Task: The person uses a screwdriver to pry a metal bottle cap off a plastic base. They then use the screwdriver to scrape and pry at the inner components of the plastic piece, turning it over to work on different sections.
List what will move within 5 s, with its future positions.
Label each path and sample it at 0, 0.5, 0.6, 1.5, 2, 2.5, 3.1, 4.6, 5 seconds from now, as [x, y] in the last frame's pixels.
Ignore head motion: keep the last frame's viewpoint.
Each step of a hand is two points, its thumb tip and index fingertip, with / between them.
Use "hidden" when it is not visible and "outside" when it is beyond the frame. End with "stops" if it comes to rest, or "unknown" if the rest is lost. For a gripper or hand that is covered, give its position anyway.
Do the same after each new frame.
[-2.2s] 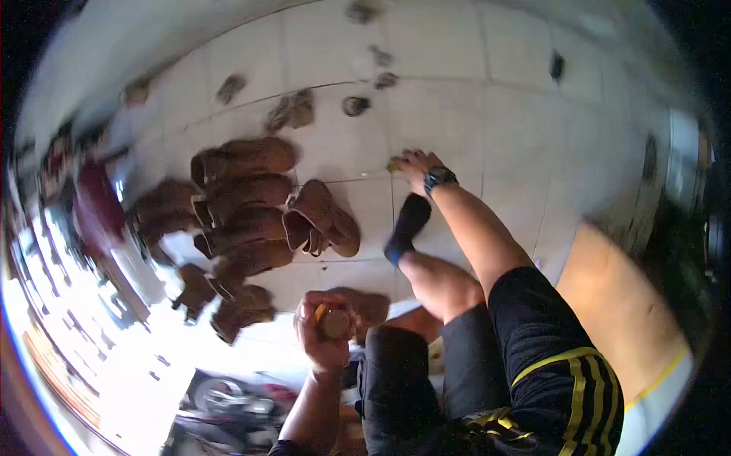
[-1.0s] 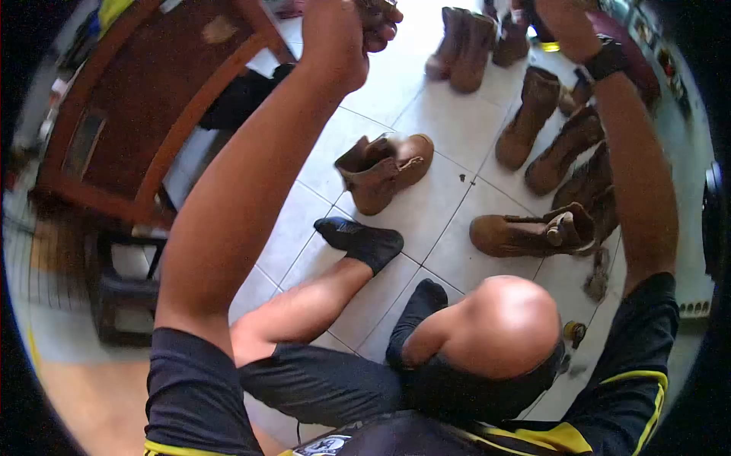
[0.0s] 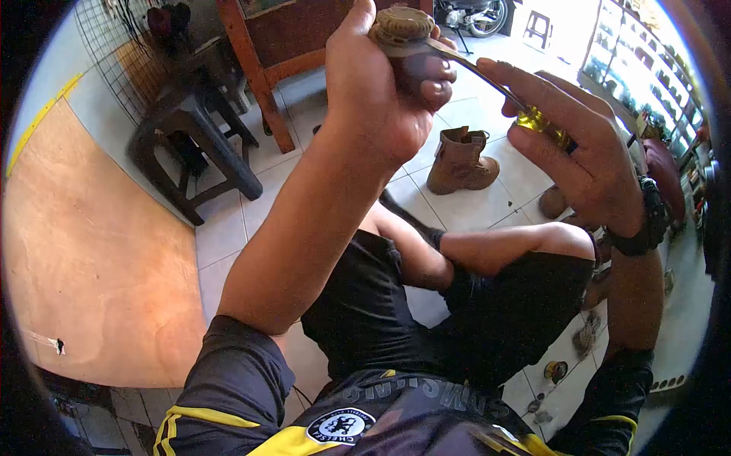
tan plastic ridged cap dial with base: [402, 30] [394, 88] [398, 104] [410, 160] [401, 154] [401, 155] [401, 152] [411, 161] [419, 161]
flathead screwdriver with yellow-black handle: [528, 115] [475, 107] [481, 107] [446, 160] [445, 167] [446, 172] [437, 173] [442, 185] [453, 185]
left hand: [361, 3]/[425, 27] [367, 72]/[413, 80] [368, 87]/[415, 96] [389, 146]/[415, 156] [382, 142]/[407, 151] [383, 139]/[404, 151] [377, 131]/[408, 144] [392, 139]/[425, 149] [414, 142]/[434, 160]
right hand: [523, 135]/[491, 65] [466, 121]/[453, 87] [457, 126]/[454, 98] [422, 164]/[430, 154] [452, 175]/[441, 157] [451, 178]/[436, 166] [438, 175]/[424, 168] [442, 187]/[428, 173] [455, 185]/[437, 177]

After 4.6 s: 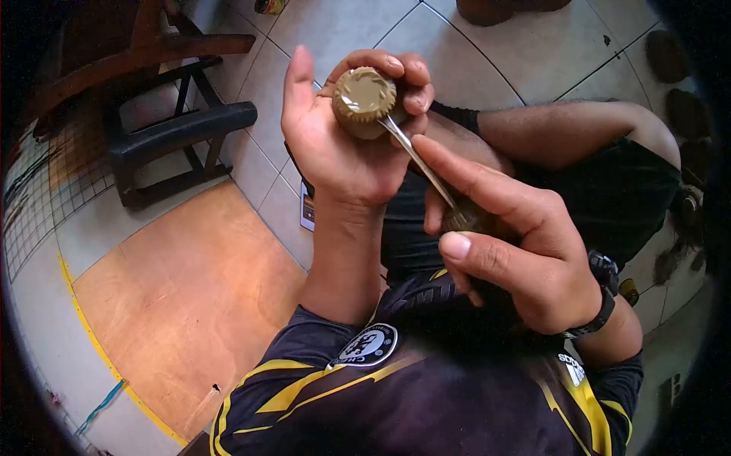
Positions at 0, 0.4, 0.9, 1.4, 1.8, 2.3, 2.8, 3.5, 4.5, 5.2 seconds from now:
tan plastic ridged cap dial with base: [365, 100] [387, 100] [397, 79] [366, 71] [354, 90] [366, 97] [354, 96] [389, 117] [441, 134] [456, 112]
flathead screwdriver with yellow-black handle: [459, 217] [493, 221] [510, 223] [464, 246] [431, 258] [406, 250] [398, 244] [494, 247] [556, 217] [553, 208]
left hand: [296, 54]/[390, 57] [351, 34]/[429, 81] [358, 23]/[424, 72] [284, 40]/[385, 50] [278, 67]/[367, 61] [293, 78]/[365, 70] [293, 76]/[351, 67] [325, 50]/[433, 94] [443, 75]/[470, 135] [421, 65]/[483, 107]
right hand: [452, 249]/[421, 144] [487, 255]/[452, 146] [507, 241]/[462, 134] [445, 282]/[441, 133] [397, 284]/[415, 150] [372, 265]/[410, 150] [373, 260]/[395, 144] [465, 280]/[446, 154] [550, 241]/[490, 156] [560, 221]/[502, 144]

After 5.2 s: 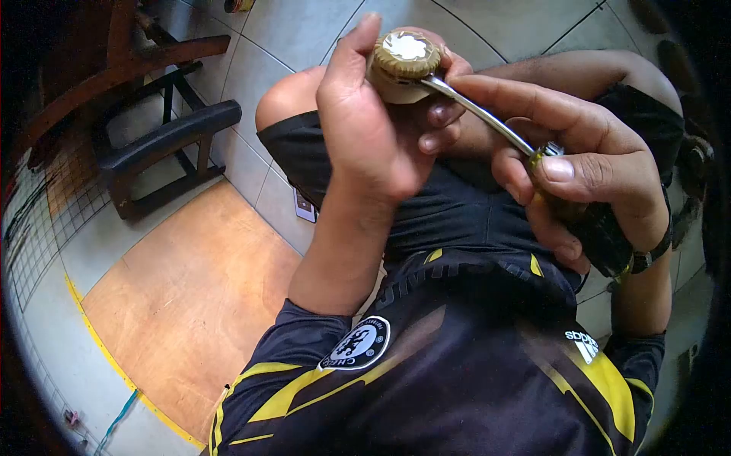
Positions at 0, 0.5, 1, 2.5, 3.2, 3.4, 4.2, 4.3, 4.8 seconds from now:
tan plastic ridged cap dial with base: [404, 63] [372, 61] [296, 62] [399, 67] [425, 44] [431, 47] [420, 56] [420, 58] [410, 75]
flathead screwdriver with yellow-black handle: [541, 160] [491, 173] [375, 191] [574, 112] [511, 31] [506, 34] [481, 40] [482, 41] [477, 56]
left hand: [357, 19]/[435, 50] [308, 19]/[382, 37] [221, 51]/[301, 40] [255, 108]/[392, 22] [341, 26]/[424, 42] [374, 20]/[430, 45] [370, 35]/[426, 57] [372, 37]/[424, 56] [347, 59]/[416, 60]
right hand: [549, 172]/[470, 93] [456, 207]/[431, 91] [349, 191]/[347, 92] [461, 128]/[486, 62] [458, 32]/[459, 38] [459, 32]/[457, 43] [442, 41]/[446, 59] [442, 43]/[447, 60] [436, 61]/[438, 78]

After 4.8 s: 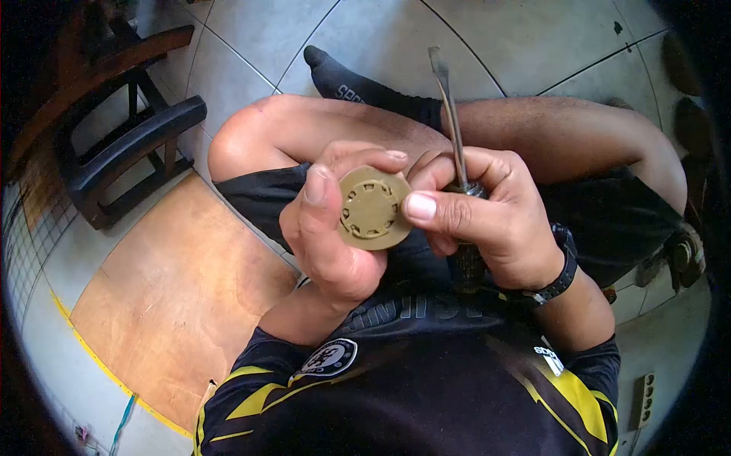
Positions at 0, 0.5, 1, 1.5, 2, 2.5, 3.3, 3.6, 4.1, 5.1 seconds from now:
tan plastic ridged cap dial with base: [372, 207] [355, 221] [357, 207] [356, 230] [307, 265] [314, 267] [330, 271] [337, 275] [358, 266] [307, 272]
flathead screwdriver with yellow-black handle: [465, 190] [442, 207] [441, 196] [446, 217] [451, 297] [434, 325] [442, 325] [445, 323] [447, 306] [426, 320]
left hand: [294, 180]/[386, 160] [289, 198]/[356, 182] [305, 177]/[344, 156] [226, 270]/[368, 174] [192, 225]/[321, 221] [205, 203]/[347, 231] [256, 174]/[372, 257] [277, 178]/[378, 265] [346, 199]/[398, 264] [218, 228]/[323, 240]
right hand: [407, 204]/[408, 207] [387, 230]/[394, 226] [389, 213]/[393, 213] [387, 223]/[393, 232] [446, 326]/[435, 258] [440, 357]/[412, 295] [453, 342]/[418, 297] [459, 337]/[423, 297] [459, 334]/[424, 296] [433, 346]/[407, 296]

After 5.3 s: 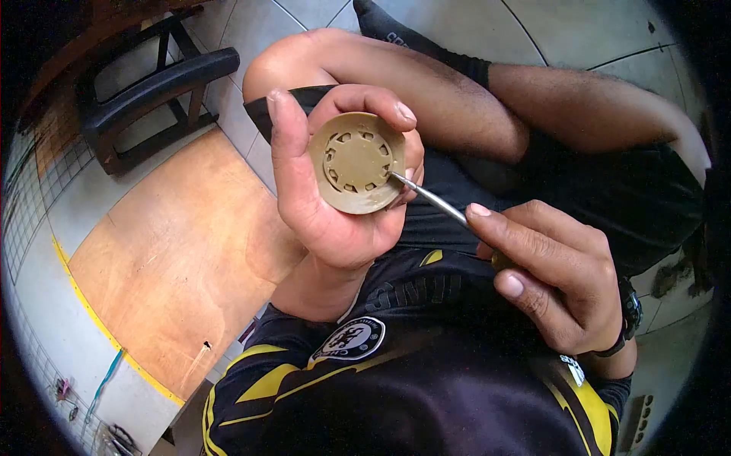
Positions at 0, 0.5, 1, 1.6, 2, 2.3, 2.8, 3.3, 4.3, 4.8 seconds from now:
tan plastic ridged cap dial with base: [358, 162] [364, 176] [369, 185] [371, 175] [362, 172] [344, 168] [379, 191] [384, 204] [410, 190] [400, 200]
flathead screwdriver with yellow-black handle: [493, 242] [503, 252] [495, 244] [471, 229] [454, 218] [453, 224] [464, 235] [476, 244] [466, 242] [461, 240]
left hand: [248, 110]/[386, 120] [243, 117]/[401, 124] [224, 143]/[401, 124] [263, 201]/[397, 130] [282, 170]/[397, 146] [213, 174]/[390, 136] [289, 162]/[419, 173] [295, 146]/[423, 204] [452, 271]/[437, 167] [443, 254]/[431, 200]
right hand: [497, 285]/[473, 212] [504, 291]/[478, 221] [501, 291]/[475, 209] [480, 277]/[449, 204] [475, 262]/[436, 189] [456, 255]/[426, 179] [480, 266]/[449, 199] [485, 275]/[459, 212] [484, 287]/[459, 221] [480, 275]/[455, 216]

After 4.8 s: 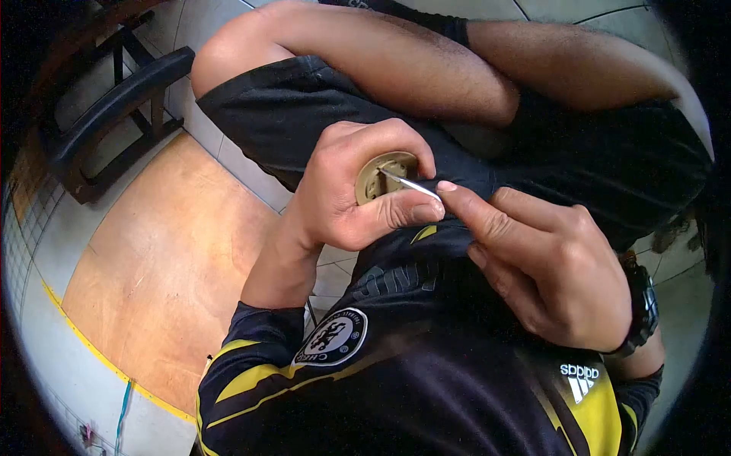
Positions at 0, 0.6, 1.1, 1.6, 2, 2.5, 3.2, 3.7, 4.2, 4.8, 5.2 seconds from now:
tan plastic ridged cap dial with base: [385, 178] [393, 195] [390, 206] [404, 214] [411, 208] [478, 201] [520, 228] [538, 206] [521, 200] [472, 165] [422, 117]
flathead screwdriver with yellow-black handle: [466, 217] [472, 226] [501, 242] [508, 255] [553, 256] [549, 213] [582, 227] [599, 231] [592, 226] [585, 230] [559, 239]
left hand: [447, 237]/[422, 173] [437, 238]/[426, 213] [430, 270]/[434, 205] [449, 278]/[443, 186] [349, 232]/[439, 176] [459, 282]/[466, 127] [517, 301]/[514, 167] [509, 299]/[513, 115] [506, 267]/[482, 82] [369, 202]/[458, 81] [310, 142]/[405, 47]
right hand: [493, 255]/[456, 189] [500, 255]/[452, 201] [512, 276]/[482, 211] [519, 294]/[491, 229] [527, 276]/[523, 184] [481, 255]/[486, 138] [551, 287]/[497, 151] [542, 286]/[548, 122] [492, 268]/[576, 144] [526, 238]/[552, 134] [546, 252]/[547, 183]

